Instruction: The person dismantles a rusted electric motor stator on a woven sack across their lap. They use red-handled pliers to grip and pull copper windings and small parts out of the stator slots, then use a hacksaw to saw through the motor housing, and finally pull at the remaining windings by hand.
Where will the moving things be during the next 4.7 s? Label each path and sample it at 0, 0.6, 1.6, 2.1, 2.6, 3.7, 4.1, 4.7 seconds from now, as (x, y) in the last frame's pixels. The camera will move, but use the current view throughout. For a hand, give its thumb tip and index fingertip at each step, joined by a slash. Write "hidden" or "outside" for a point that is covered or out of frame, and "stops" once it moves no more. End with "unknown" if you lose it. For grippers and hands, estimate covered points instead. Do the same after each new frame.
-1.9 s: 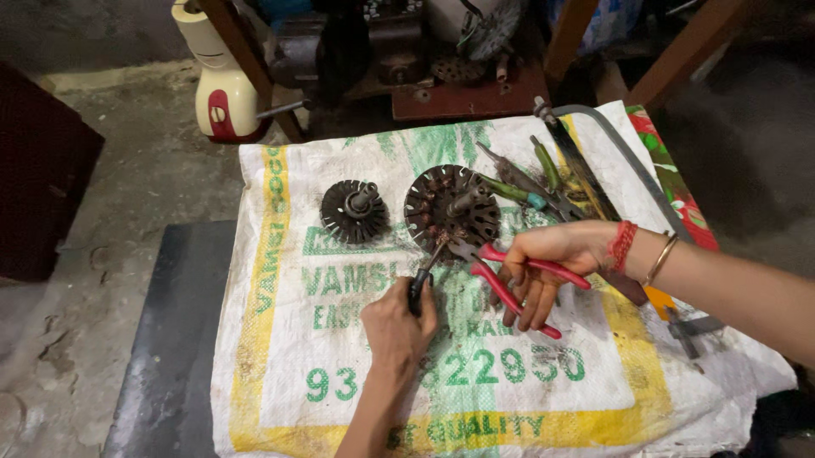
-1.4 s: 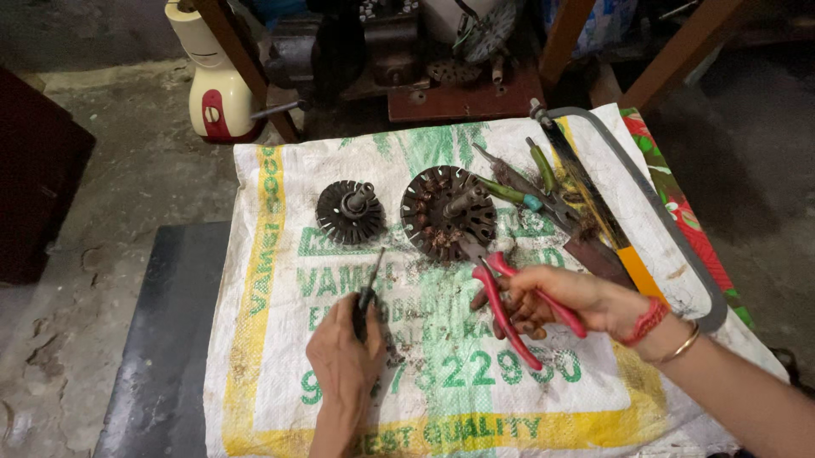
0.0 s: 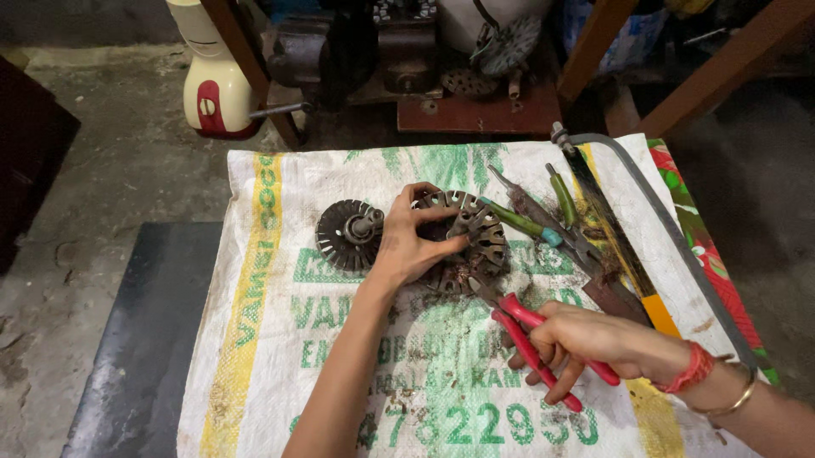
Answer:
red-handled pliers: (527, 331) (524, 324) (517, 265) (532, 327) (535, 311) (543, 315) (543, 315) (537, 309)
left hand: (462, 244)/(452, 211) (471, 261)/(459, 207) (452, 250)/(436, 188) (453, 253)/(436, 186) (463, 253)/(438, 188) (470, 252)/(439, 189) stops
right hand: (539, 347)/(534, 345) (531, 328)/(520, 346) (540, 254)/(538, 245) (531, 337)/(542, 337) (538, 328)/(554, 332) (538, 328)/(555, 330) (538, 325)/(548, 321) (532, 339)/(541, 332)

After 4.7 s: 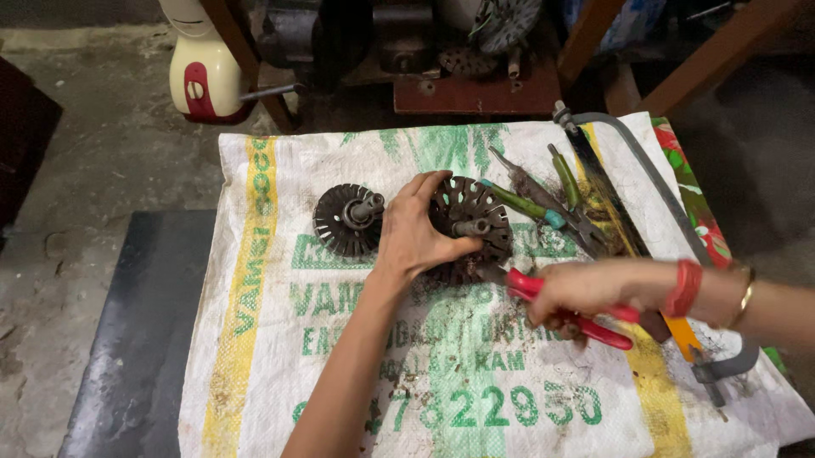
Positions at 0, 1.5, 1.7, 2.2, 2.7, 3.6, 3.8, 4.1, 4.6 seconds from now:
red-handled pliers: (537, 293) (534, 315) (526, 316) (518, 308) (512, 291) (539, 316) (536, 312) (534, 301) (537, 290)
large rusted motor stator: (463, 229) (463, 227) (462, 227) (457, 228) (448, 224) (452, 226) (458, 229) stops
left hand: (473, 242)/(442, 171) (465, 228)/(435, 173) (464, 224)/(435, 166) (459, 223)/(445, 171) (447, 215)/(437, 166) (456, 218)/(443, 169) (467, 226)/(447, 171) (475, 231)/(451, 176) (478, 228)/(455, 179)
right hand: (532, 322)/(541, 316) (536, 334)/(519, 326) (533, 340)/(506, 328) (515, 342)/(533, 339) (521, 317)/(521, 295) (552, 334)/(542, 335) (553, 327)/(557, 323) (545, 315)/(551, 312) (557, 309)/(562, 320)

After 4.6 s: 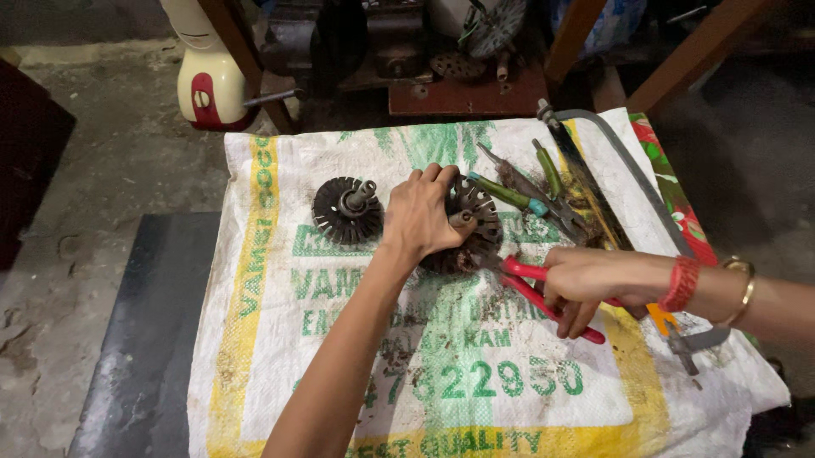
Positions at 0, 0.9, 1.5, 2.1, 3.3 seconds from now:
red-handled pliers: (527, 280) (514, 266) (513, 257) (528, 291) (599, 299)
left hand: (471, 223)/(449, 177) (468, 226)/(448, 173) (454, 228)/(449, 173) (451, 221)/(442, 170) (455, 272)/(448, 249)
right hand: (548, 299)/(554, 310) (534, 291)/(546, 290) (540, 280)/(514, 250) (561, 320)/(560, 300) (466, 257)/(462, 239)

